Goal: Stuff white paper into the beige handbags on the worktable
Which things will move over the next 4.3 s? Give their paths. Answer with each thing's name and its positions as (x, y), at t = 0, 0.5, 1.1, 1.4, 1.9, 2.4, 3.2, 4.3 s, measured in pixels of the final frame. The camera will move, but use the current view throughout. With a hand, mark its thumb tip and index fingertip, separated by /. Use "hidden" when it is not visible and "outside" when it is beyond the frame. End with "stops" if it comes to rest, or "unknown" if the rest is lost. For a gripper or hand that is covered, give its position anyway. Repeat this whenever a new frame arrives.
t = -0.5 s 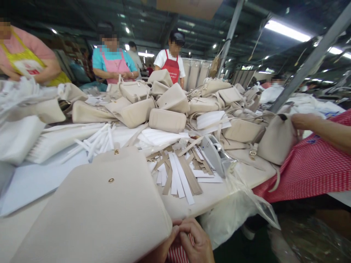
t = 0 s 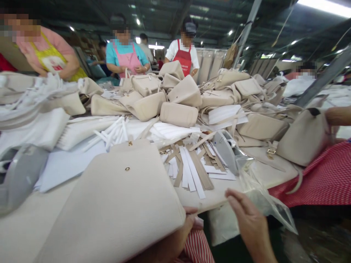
strip of clear tape: hidden hidden hidden (250, 158) (251, 165) (215, 223) (211, 218) (217, 233)
right hand: (231, 198)/(228, 192) (246, 147)/(248, 153) (244, 149)/(246, 153) (255, 157)/(259, 163) (253, 166)/(258, 172) (218, 222)/(213, 218) (214, 220)/(218, 206) (229, 243)/(224, 214)

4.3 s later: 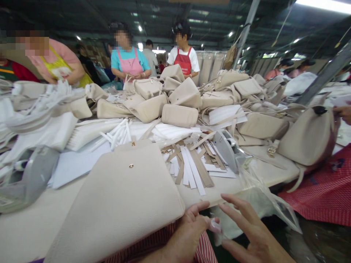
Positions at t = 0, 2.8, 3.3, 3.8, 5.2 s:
strip of clear tape: hidden hidden (215, 204) (202, 213) hidden
left hand: (211, 222)/(207, 205) (83, 182)/(113, 197) (204, 208)/(205, 202) (203, 220)/(201, 198) (203, 243)/(202, 198)

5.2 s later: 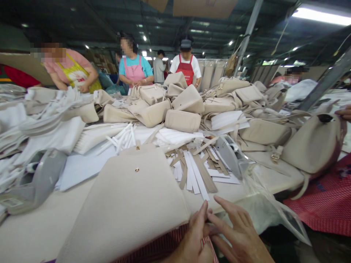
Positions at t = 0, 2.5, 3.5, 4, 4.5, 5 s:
strip of clear tape: hidden (257, 168) (220, 221) (214, 217) (209, 217) (211, 222)
left hand: (209, 250)/(207, 203) (203, 212)/(206, 209) (213, 218)/(209, 209) (214, 218)/(211, 210) unknown
right hand: (220, 230)/(210, 216) (260, 166)/(259, 173) unknown

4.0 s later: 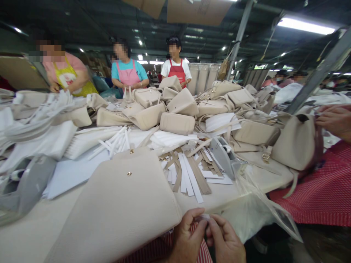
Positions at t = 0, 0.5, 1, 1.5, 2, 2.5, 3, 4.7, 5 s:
strip of clear tape: (206, 218) (201, 219) (203, 224) (205, 226) (207, 228) hidden hidden hidden hidden
right hand: (210, 218)/(207, 219) (210, 220)/(215, 209) (209, 230)/(211, 214) (206, 241)/(206, 226) (209, 236)/(209, 240) (204, 260)/(216, 252) (206, 248)/(211, 250) (235, 154)/(238, 159) unknown

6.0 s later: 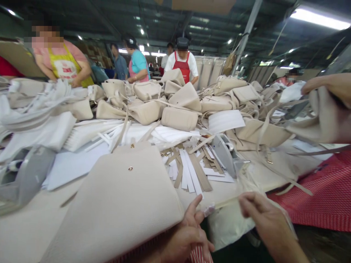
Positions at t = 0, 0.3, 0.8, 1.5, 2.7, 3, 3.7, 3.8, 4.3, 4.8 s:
strip of clear tape: (229, 202) (210, 215) (209, 217) (209, 223) hidden hidden hidden hidden hidden hidden
left hand: (201, 243)/(201, 196) (207, 240)/(198, 195) (210, 220)/(203, 199) (202, 217)/(205, 207) (205, 250)/(213, 253) (197, 220)/(213, 242) (192, 212)/(208, 232) (192, 210)/(209, 232) (191, 209)/(208, 210) (191, 210)/(205, 211)
right hand: (244, 197)/(245, 205) (210, 224)/(208, 231) (203, 225)/(203, 235) (210, 239)/(213, 220) outside outside/(209, 256) (206, 250)/(199, 251) (206, 243)/(199, 246) (225, 219)/(217, 215) (213, 231)/(213, 220)

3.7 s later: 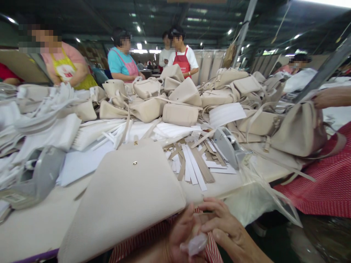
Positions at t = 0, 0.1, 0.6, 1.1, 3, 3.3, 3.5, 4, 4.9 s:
strip of clear tape: hidden hidden hidden hidden (247, 156) (250, 162) (241, 183) (214, 211) (209, 210)
left hand: (194, 201)/(209, 218) (194, 200)/(211, 218) (193, 198)/(209, 199) (193, 200)/(207, 200) unknown
right hand: (208, 234)/(202, 236) (208, 228)/(202, 232) (225, 206)/(218, 203) (214, 218)/(214, 208) (250, 156)/(253, 164) (253, 165)/(255, 172) (245, 179)/(240, 183) (225, 210)/(215, 200) (216, 212)/(212, 201)

